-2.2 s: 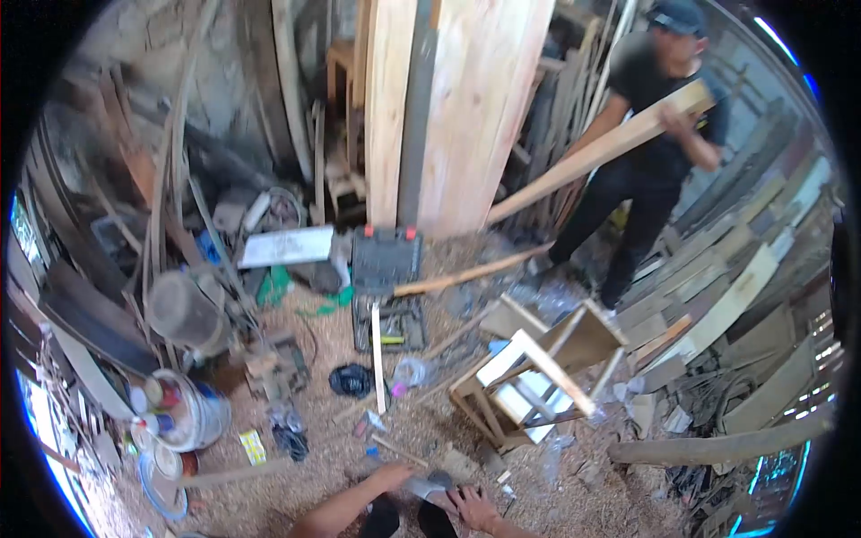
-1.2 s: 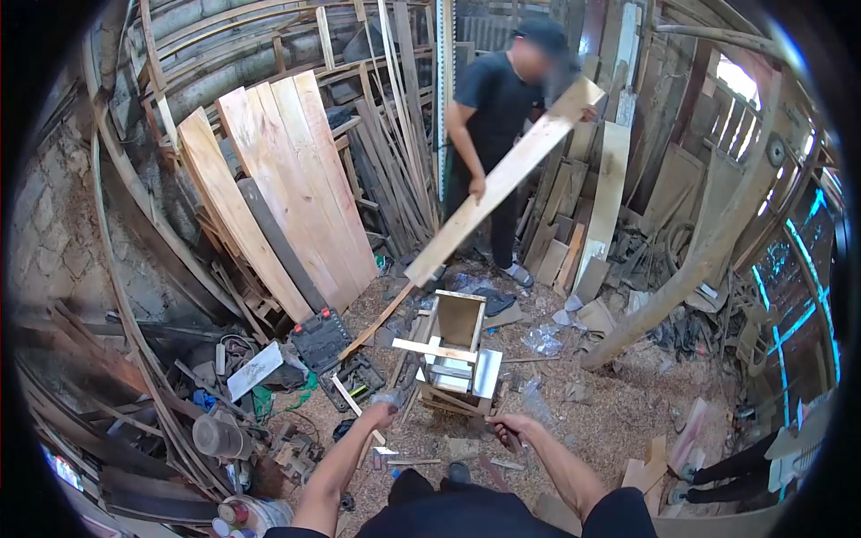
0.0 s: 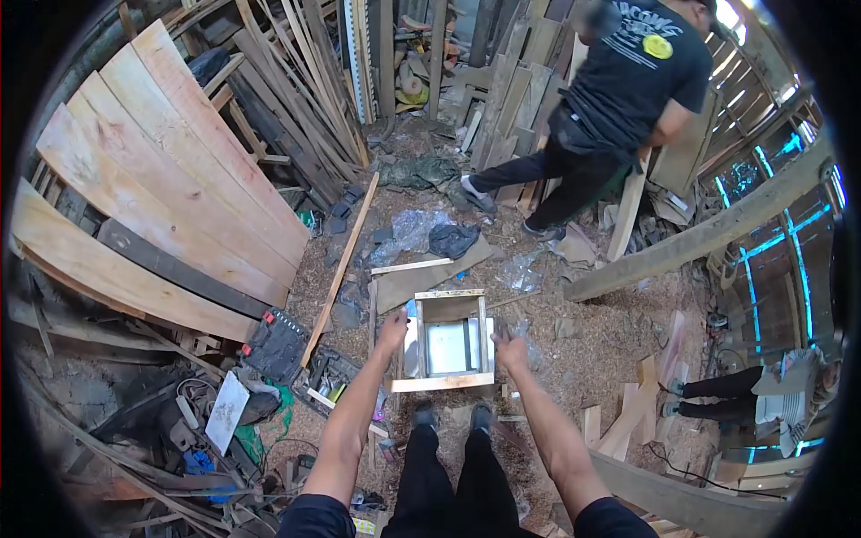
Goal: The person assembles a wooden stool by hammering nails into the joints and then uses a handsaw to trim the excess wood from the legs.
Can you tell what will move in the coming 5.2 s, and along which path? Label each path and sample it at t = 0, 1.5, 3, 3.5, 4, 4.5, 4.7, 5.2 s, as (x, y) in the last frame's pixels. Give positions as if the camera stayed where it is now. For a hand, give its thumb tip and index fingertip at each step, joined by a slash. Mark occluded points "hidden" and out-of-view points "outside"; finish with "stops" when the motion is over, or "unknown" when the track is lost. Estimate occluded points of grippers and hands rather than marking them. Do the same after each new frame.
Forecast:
wooden stool with white top: (448, 342) (453, 329) (449, 344) (455, 350) (438, 340) (455, 331) (461, 323) (469, 318)
handsaw: (503, 334) (525, 322) (524, 333) (531, 330) (493, 325) (508, 313) (511, 313) (518, 331)
left hand: (406, 308)/(407, 317) (492, 343)/(486, 347) (390, 344)/(390, 346) (424, 341)/(416, 336) (483, 316)/(473, 315) (423, 322)/(416, 328) (424, 326)/(436, 336) (435, 320)/(448, 332)
right hand: (489, 335)/(503, 340) (504, 325)/(508, 327) (518, 345)/(519, 338) (521, 343)/(525, 338) (479, 338)/(485, 329) (489, 321)/(501, 313) (495, 319)/(505, 314) (500, 341)/(505, 335)

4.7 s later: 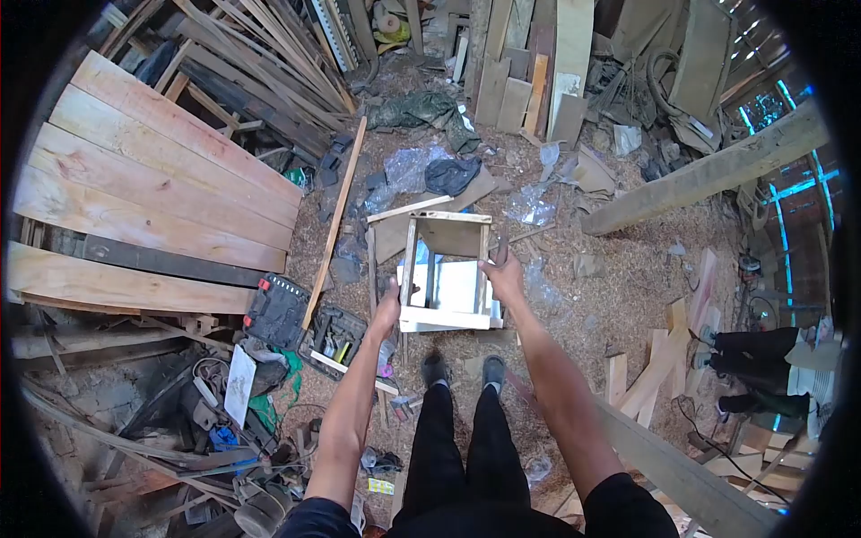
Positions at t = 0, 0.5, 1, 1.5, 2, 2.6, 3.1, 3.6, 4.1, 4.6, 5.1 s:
wooden stool with white top: (448, 269) (454, 263) (485, 256) (490, 257) (488, 266) (489, 260) (487, 261) (483, 262) (501, 269) stops
handsaw: (502, 254) (510, 277) (538, 266) (558, 280) (536, 339) (530, 333) (525, 325) (518, 313) (519, 315) (523, 320) (520, 309)
left hand: (394, 278)/(414, 287) (404, 270)/(425, 283) (451, 272)/(455, 279) (460, 278)/(433, 259) (464, 288)/(433, 268) (463, 275)/(428, 262) (460, 274)/(436, 263) (460, 274)/(431, 265) (519, 307)/(519, 275) (530, 301)/(526, 265) (531, 301)/(526, 265)
right hand: (481, 263)/(495, 256) (487, 290)/(494, 283) (518, 278)/(526, 276) (548, 290)/(552, 289) (540, 359)/(531, 372) (536, 352)/(526, 362) (532, 346)/(522, 357) (523, 333)/(516, 348) (526, 328)/(518, 340) (530, 337)/(521, 349) (527, 324)/(519, 337)

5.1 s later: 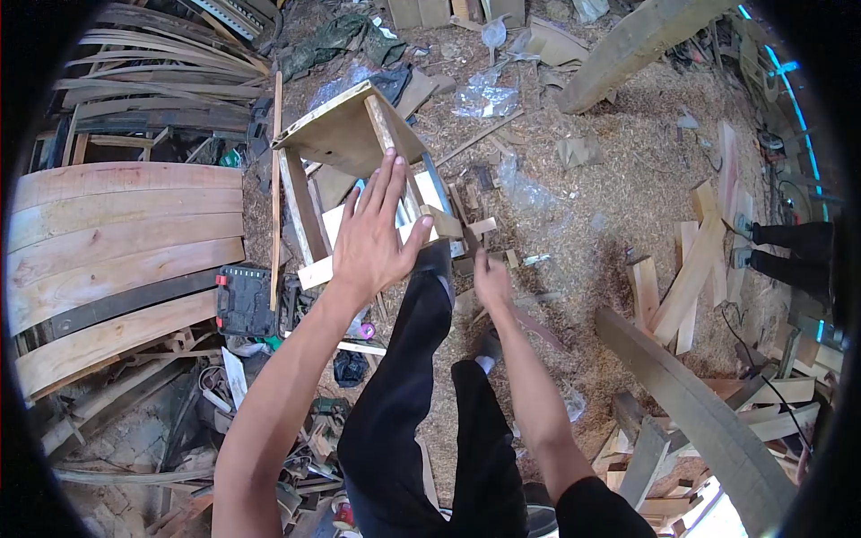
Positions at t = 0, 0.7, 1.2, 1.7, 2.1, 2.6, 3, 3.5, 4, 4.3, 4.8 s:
wooden stool with white top: (357, 175) (367, 175) (377, 179) (370, 177) (362, 169) (368, 174) (366, 176) (362, 176) (339, 175) stops
handsaw: (467, 229) (471, 244) (472, 238) (471, 231) (481, 263) (488, 278) (485, 263) (476, 252) (469, 237) (479, 268) (482, 281)
right hand: (480, 248)/(479, 269) (482, 270)/(480, 283) (483, 255)/(477, 270) (481, 249)/(477, 264) (493, 293)/(491, 307) (500, 306)/(494, 324) (498, 291)/(494, 305) (487, 275)/(484, 291) (483, 249)/(483, 271) (492, 291)/(493, 308) (496, 302)/(496, 325)

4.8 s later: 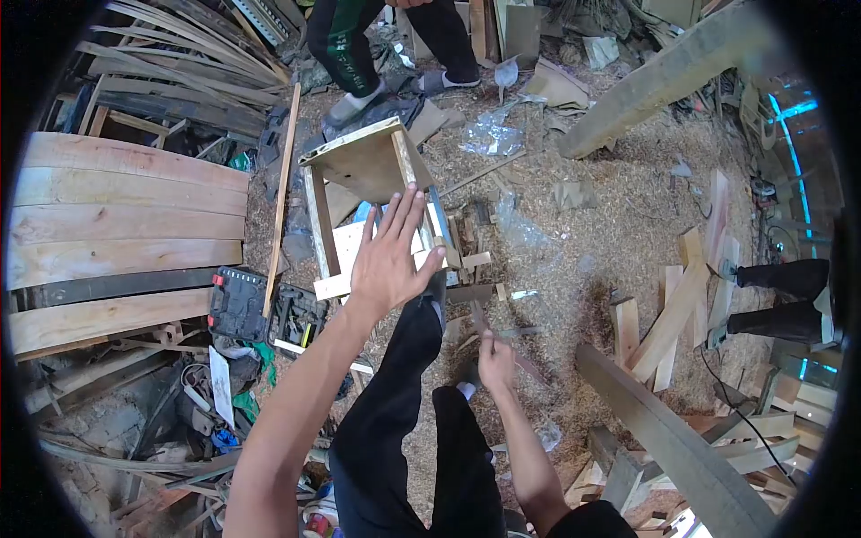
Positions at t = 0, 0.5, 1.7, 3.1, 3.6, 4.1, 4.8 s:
wooden stool with white top: (372, 201) (376, 201) (383, 203) (383, 209) (382, 206) (385, 207) (396, 211)
handsaw: (476, 309) (482, 316) (479, 298) (468, 262) (465, 270) (475, 311) (474, 297)
right hand: (487, 329)/(485, 350) (493, 332)/(487, 351) (492, 321)/(487, 343) (477, 280)/(474, 299) (474, 290)/(472, 304) (482, 355)/(482, 372) (479, 328)/(474, 343)

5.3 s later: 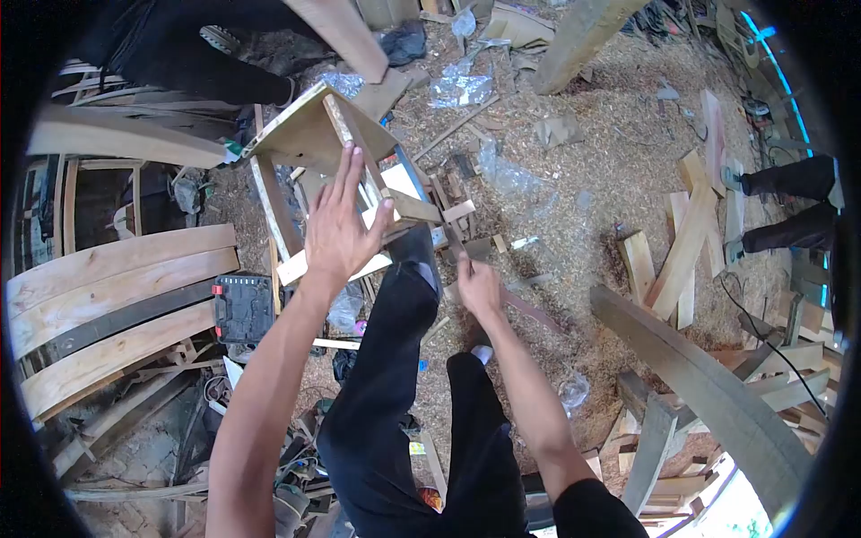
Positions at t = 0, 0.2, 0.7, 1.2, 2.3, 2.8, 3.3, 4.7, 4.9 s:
wooden stool with white top: (330, 172) (322, 173) (315, 168) (313, 170) (323, 169) (333, 172) (330, 170) (324, 154) (325, 155)
handsaw: (452, 235) (444, 218) (441, 212) (441, 215) (458, 266) (456, 249) (455, 248) (448, 222) (459, 251)
right hand: (461, 253)/(463, 271) (456, 232)/(458, 250) (454, 228)/(456, 249) (454, 228)/(457, 249) (472, 303)/(475, 325) (468, 279)/(468, 301) (463, 272)/(462, 287) (459, 235)/(458, 255) (473, 285)/(470, 301)

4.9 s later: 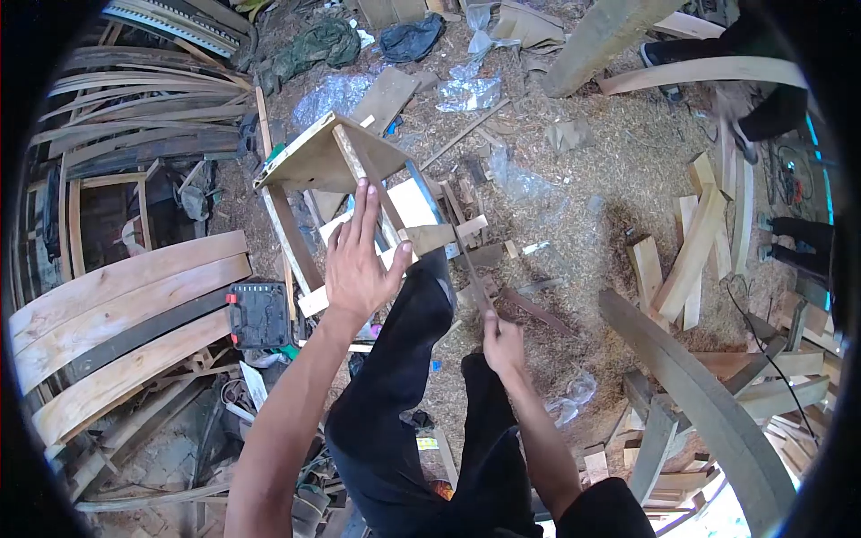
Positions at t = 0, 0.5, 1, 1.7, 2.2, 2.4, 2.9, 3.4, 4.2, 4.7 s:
handsaw: (475, 276) (475, 270) (462, 239) (467, 255) (465, 253) (479, 277) (474, 273) (466, 251) (476, 272) (467, 255)
right hand: (489, 311)/(485, 323) (490, 307)/(488, 318) (474, 253)/(474, 272) (481, 276)/(479, 293) (476, 274)/(477, 292) (494, 306)/(492, 323) (488, 303)/(490, 320) (478, 269)/(478, 287) (490, 299)/(487, 319) (477, 268)/(477, 286)

